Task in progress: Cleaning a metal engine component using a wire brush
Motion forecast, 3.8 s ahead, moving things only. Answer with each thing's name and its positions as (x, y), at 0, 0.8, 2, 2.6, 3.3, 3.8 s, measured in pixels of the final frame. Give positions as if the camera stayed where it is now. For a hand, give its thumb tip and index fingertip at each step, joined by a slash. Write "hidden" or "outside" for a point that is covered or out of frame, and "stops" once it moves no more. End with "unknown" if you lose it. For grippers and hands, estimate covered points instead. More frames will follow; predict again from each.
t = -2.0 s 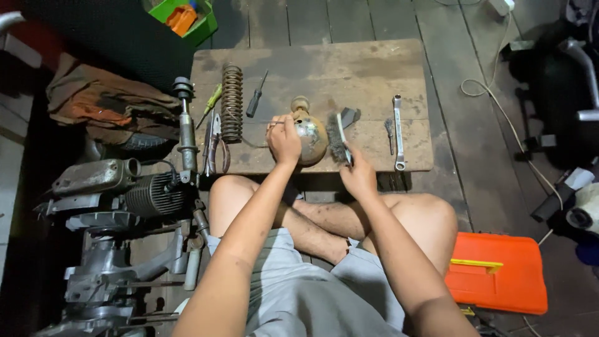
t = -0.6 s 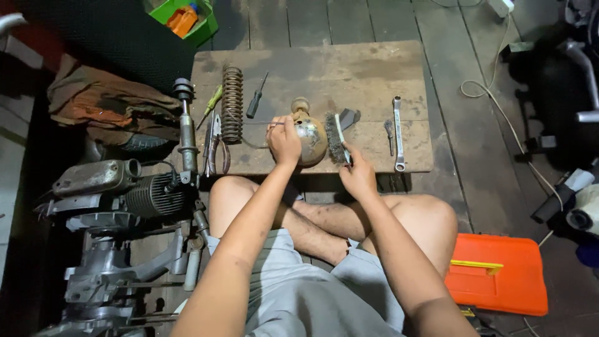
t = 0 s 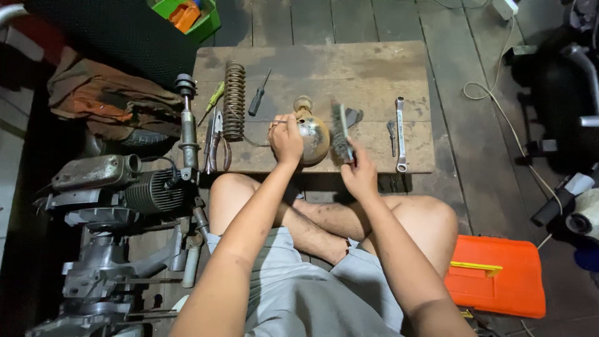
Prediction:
right hand: (347, 166)/(348, 139) (350, 165)/(349, 137) (347, 167)/(351, 141) (342, 167)/(348, 153) (346, 167)/(350, 141) (344, 169)/(347, 147)

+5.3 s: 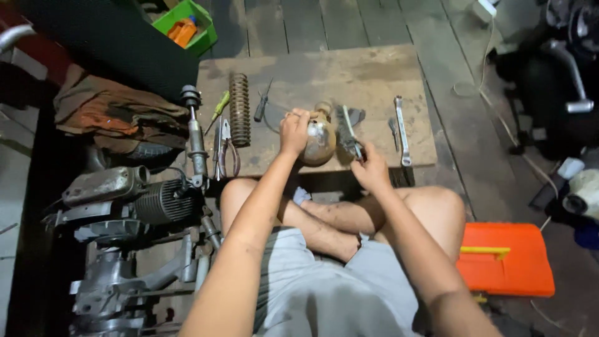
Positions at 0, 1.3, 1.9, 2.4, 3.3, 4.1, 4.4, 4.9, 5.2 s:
round rusty metal housing with wires: (315, 139) (304, 131) stops
wire brush: (349, 133) (341, 132) (339, 133) (340, 137) (346, 134) (340, 136) (335, 130) (335, 134) (337, 135)
left hand: (309, 111)/(313, 118) (297, 121)/(296, 108) (299, 115)/(289, 118) (299, 119)/(291, 119) (298, 118)/(291, 118) (296, 126)/(297, 109) stops
right hand: (352, 162)/(356, 143) (340, 163)/(346, 140) (339, 163)/(343, 141) (345, 166)/(348, 145) (343, 163)/(357, 137) (355, 148)/(350, 148) (342, 150)/(345, 138) (345, 153)/(345, 142) (346, 152)/(345, 142)

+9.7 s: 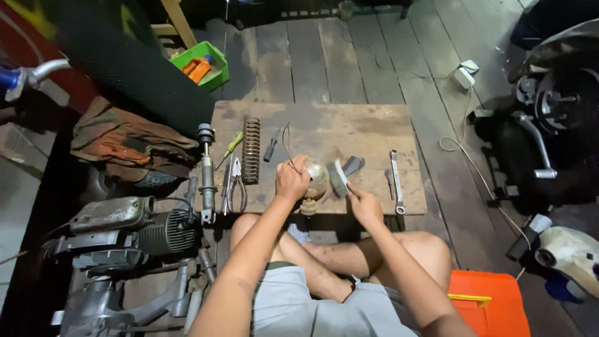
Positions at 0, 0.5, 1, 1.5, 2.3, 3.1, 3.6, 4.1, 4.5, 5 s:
left hand: (306, 170)/(308, 158) (305, 171)/(307, 159) (307, 171)/(303, 160) (307, 172)/(301, 157) (307, 173)/(297, 155) (312, 174)/(300, 160) stops

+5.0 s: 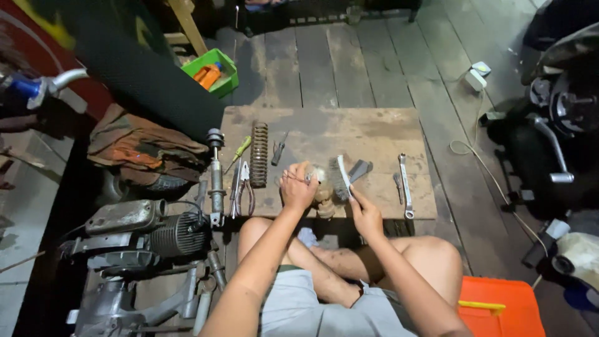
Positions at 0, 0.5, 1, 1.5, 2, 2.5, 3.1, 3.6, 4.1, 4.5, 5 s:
right hand: (351, 202)/(351, 189) (353, 202)/(352, 189) (354, 200)/(355, 186) (357, 204)/(356, 191) (356, 206)/(356, 193) (352, 206)/(351, 196) (356, 205)/(356, 194) (354, 204)/(353, 195) (351, 208)/(352, 203) (355, 209)/(355, 200) (354, 206)/(354, 194)

